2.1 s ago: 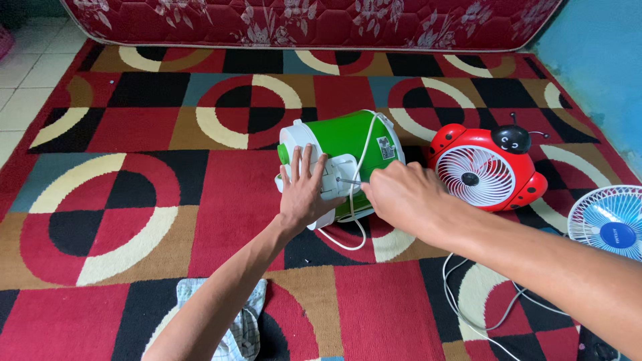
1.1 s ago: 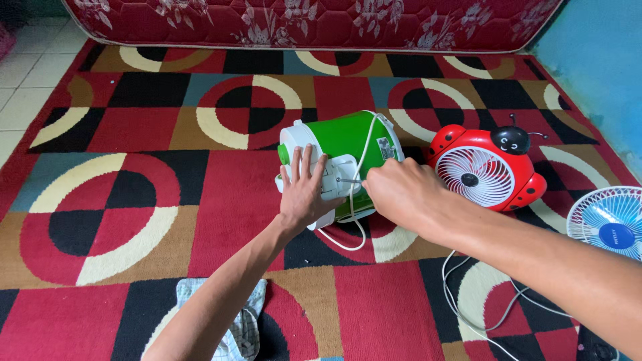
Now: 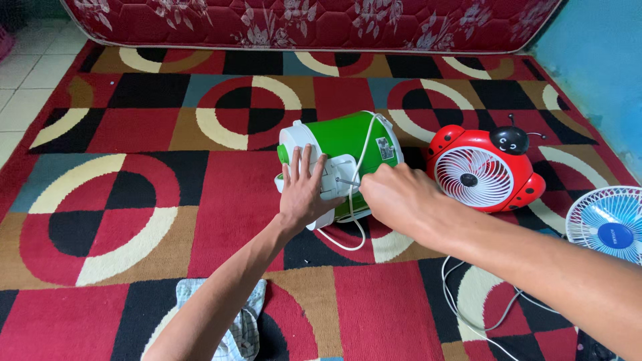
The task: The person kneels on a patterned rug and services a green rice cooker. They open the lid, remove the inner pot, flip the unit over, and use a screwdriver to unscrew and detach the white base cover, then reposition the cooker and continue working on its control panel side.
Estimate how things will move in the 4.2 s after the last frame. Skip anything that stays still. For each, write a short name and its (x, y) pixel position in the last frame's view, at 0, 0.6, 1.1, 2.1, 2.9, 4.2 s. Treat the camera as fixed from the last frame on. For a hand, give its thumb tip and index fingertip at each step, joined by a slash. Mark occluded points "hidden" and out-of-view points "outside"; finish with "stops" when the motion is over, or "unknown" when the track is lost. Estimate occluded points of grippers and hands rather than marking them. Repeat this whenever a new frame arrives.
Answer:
right hand: (382, 193)/(383, 198) (371, 191)/(368, 176) (373, 181)/(375, 183) (386, 184)/(380, 178) (372, 189)/(380, 195) (380, 187)/(374, 180)

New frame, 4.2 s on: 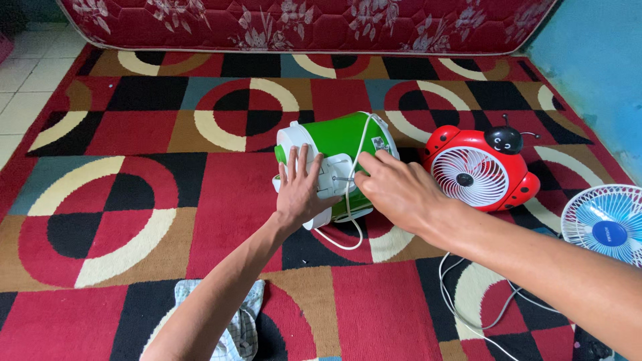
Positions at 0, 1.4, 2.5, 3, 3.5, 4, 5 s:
black-handled screwdriver: (352, 179) (359, 179) (349, 188) (361, 182) (366, 178) (363, 178) (356, 177)
right hand: (375, 187)/(369, 179) (379, 189)/(379, 178) (374, 196)/(362, 190) (377, 187)/(370, 175) (383, 186)/(375, 170) (380, 186)/(374, 170) (364, 180)/(376, 180)

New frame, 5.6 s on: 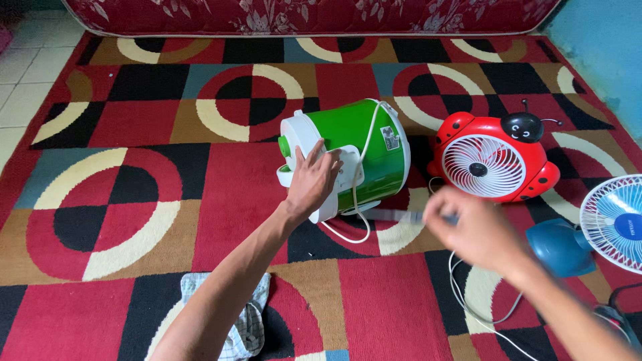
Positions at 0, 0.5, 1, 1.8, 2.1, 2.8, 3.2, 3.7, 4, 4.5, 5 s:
green and white rice cooker: (346, 158) (346, 158) (346, 158) (349, 150) (346, 152) (346, 134) (344, 132) (357, 136) (360, 140) (351, 143) (343, 143)
black-handled screwdriver: (416, 217) (364, 301) stops
left hand: (337, 168)/(337, 158) (314, 147)/(313, 145) (300, 232)/(292, 242) (276, 150)/(290, 155) (284, 171)/(292, 168) (215, 129)/(187, 118) (285, 55)/outside (419, 130)/(428, 83) (414, 123)/(410, 85) (413, 173)/(427, 140) (364, 187)/(360, 155)
right hand: (428, 222)/(434, 220) (355, 226)/(359, 195) (354, 192)/(347, 151) (352, 188)/(346, 154) (351, 174)/(360, 144) (343, 155)/(364, 132) (352, 149)/(378, 133) (363, 190)/(368, 171) (398, 171)/(401, 150) (402, 134)/(398, 121) (397, 129)/(398, 127)

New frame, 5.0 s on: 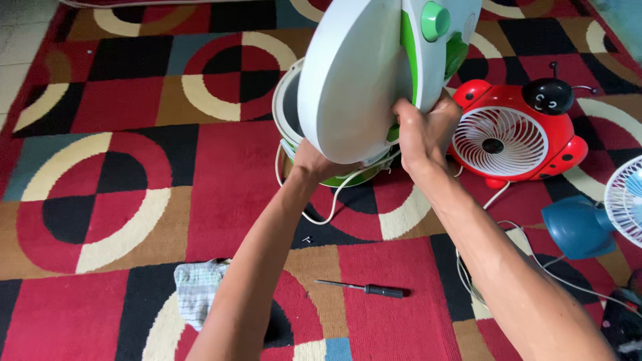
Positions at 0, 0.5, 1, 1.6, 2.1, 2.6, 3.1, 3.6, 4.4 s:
green and white rice cooker: (336, 122) (341, 122) (342, 119) (353, 126) (355, 127) (351, 127) (352, 128) (366, 132) (334, 128)
left hand: (364, 168)/(360, 132) (360, 166)/(356, 118) (353, 163)/(343, 132) (381, 178)/(376, 174) (382, 187)/(379, 173) (389, 189)/(372, 180) (392, 188)/(374, 182) (403, 195)/(399, 182) (383, 150)/(359, 143)
right hand: (400, 103)/(401, 100) (406, 111)/(411, 113) (405, 124)/(410, 112) (469, 187)/(470, 176) (482, 197)/(479, 187) (482, 189)/(476, 182) (487, 186)/(480, 179) (501, 178)/(492, 173) (455, 31)/(451, 34)

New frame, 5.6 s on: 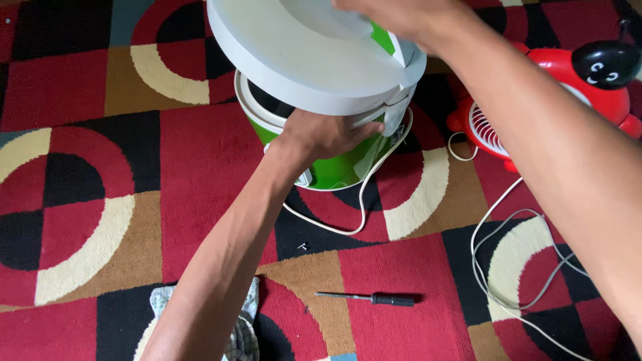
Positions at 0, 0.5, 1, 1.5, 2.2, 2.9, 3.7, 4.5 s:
green and white rice cooker: (326, 105) (320, 100) (323, 89) (319, 88) (314, 86) (311, 88) stops
white plastic hinge cover: (396, 112) (396, 112) (396, 112) (393, 98) (408, 99) (405, 120) (400, 138) (382, 192)
left hand: (383, 129)/(380, 88) (328, 184)/(312, 130) (352, 136)/(353, 48) (336, 133)/(339, 46) (330, 134)/(334, 51) (335, 161)/(335, 85) (340, 179)/(330, 111) (337, 141)/(345, 49)
right hand: (339, 15)/(345, 7) (342, 28)/outside (398, 16)/outside (364, 108)/(395, 65) (371, 117)/(405, 73) (375, 143)/(407, 92) (359, 165)/(401, 101) (391, 207)/(371, 188)

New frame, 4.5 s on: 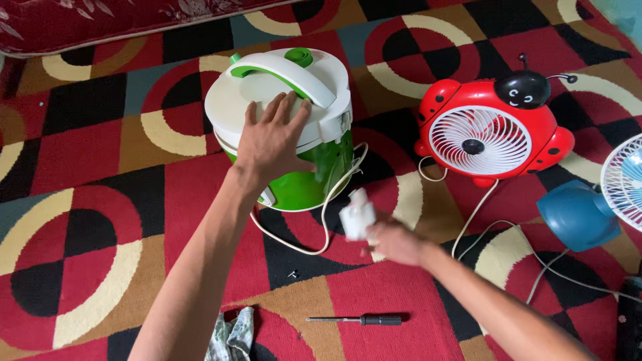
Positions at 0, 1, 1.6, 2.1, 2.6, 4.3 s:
white plastic hinge cover: (357, 216) (270, 272) stops
left hand: (311, 175)/(306, 101) (299, 162)/(294, 92) (301, 169)/(297, 100) (307, 169)/(300, 119) (301, 174)/(292, 137) (294, 194)/(290, 150)
right hand: (369, 229)/(352, 213) (278, 252)/(270, 262) (283, 268)/(283, 265) (318, 255)/(316, 254) (345, 239)/(344, 236) unknown

